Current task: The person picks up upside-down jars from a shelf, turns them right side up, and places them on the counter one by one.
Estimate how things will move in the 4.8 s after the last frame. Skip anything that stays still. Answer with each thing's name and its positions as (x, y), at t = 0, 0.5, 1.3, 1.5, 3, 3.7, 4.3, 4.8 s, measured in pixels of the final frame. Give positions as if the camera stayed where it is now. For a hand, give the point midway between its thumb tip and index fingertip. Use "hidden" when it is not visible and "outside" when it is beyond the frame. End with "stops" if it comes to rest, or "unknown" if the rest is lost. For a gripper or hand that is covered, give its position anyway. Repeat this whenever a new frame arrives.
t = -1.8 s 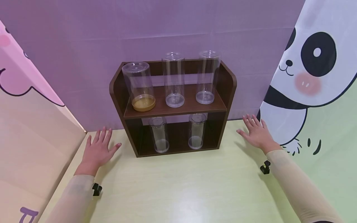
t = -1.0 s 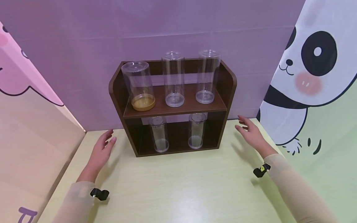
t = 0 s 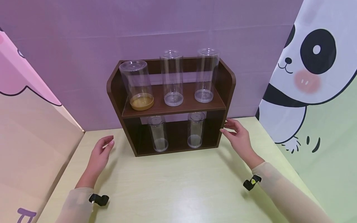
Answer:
clear plastic jar with clear lid: (158, 133) (158, 133) (158, 133) (158, 133) (158, 133) (164, 142) (171, 149) (181, 155)
left hand: (110, 138) (109, 140) (131, 150) (141, 151) (155, 138) (160, 147) (167, 154) (177, 160)
right hand: (217, 124) (214, 125) (215, 125) (215, 125) (215, 125) (214, 125) (214, 126) (179, 140)

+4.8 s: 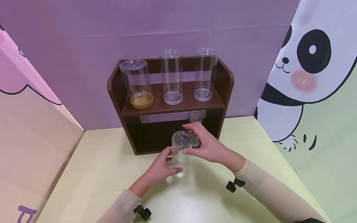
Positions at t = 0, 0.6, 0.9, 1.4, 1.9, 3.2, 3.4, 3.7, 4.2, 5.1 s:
clear plastic jar with clear lid: (181, 153) (183, 151) (185, 149) (181, 147) (180, 148) (177, 151) (177, 152) (177, 152) (169, 155) (158, 154)
left hand: (176, 158) (178, 160) (172, 157) (164, 151) (160, 145) (164, 137) (166, 138) (166, 138) (162, 140) (154, 140)
right hand: (178, 139) (178, 138) (185, 137) (192, 142) (190, 149) (179, 160) (178, 161) (177, 161) (206, 132) (215, 120)

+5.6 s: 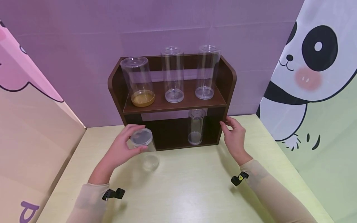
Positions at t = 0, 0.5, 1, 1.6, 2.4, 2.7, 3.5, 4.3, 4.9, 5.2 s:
clear plastic jar with clear lid: (146, 150) (139, 148) stops
left hand: (143, 136) (134, 135) (135, 137) (135, 138) (125, 130) (119, 121) (118, 109) stops
right hand: (216, 119) (215, 119) (216, 119) (216, 119) (216, 119) (215, 119) (215, 119) (217, 123) (196, 131) (193, 131)

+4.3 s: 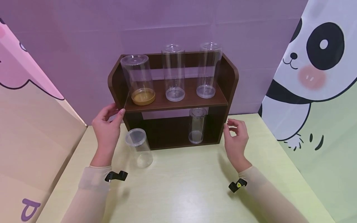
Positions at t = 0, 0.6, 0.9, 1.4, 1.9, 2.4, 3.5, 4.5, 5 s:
clear plastic jar with clear lid: (197, 126) (197, 126) (197, 126) (197, 125) (197, 125) (195, 135) (189, 144) (181, 149) (182, 148)
left hand: (118, 106) (118, 107) (118, 107) (118, 107) (118, 107) (118, 107) (126, 116) (176, 135) (173, 137)
right hand: (219, 122) (197, 130) (194, 130) (192, 131) (192, 132) (189, 139) (184, 148) (177, 154) (180, 154)

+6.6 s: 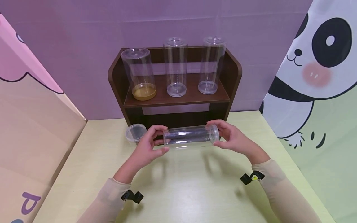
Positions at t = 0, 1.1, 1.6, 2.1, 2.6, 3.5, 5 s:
clear plastic jar with clear lid: (191, 135) (192, 133) (189, 139) (190, 144) (188, 144) (189, 145) (177, 145)
left hand: (164, 138) (170, 145) (176, 151) (180, 153) (181, 154) (146, 122) (118, 100)
right hand: (205, 133) (202, 123) (192, 126) (187, 127) (184, 129) (185, 130) (171, 129)

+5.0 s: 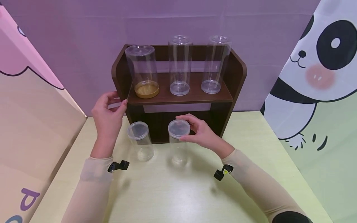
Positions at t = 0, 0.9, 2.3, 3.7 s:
clear plastic jar with clear lid: (179, 144) (164, 139) stops
right hand: (173, 128) (157, 126) (154, 130) (172, 120)

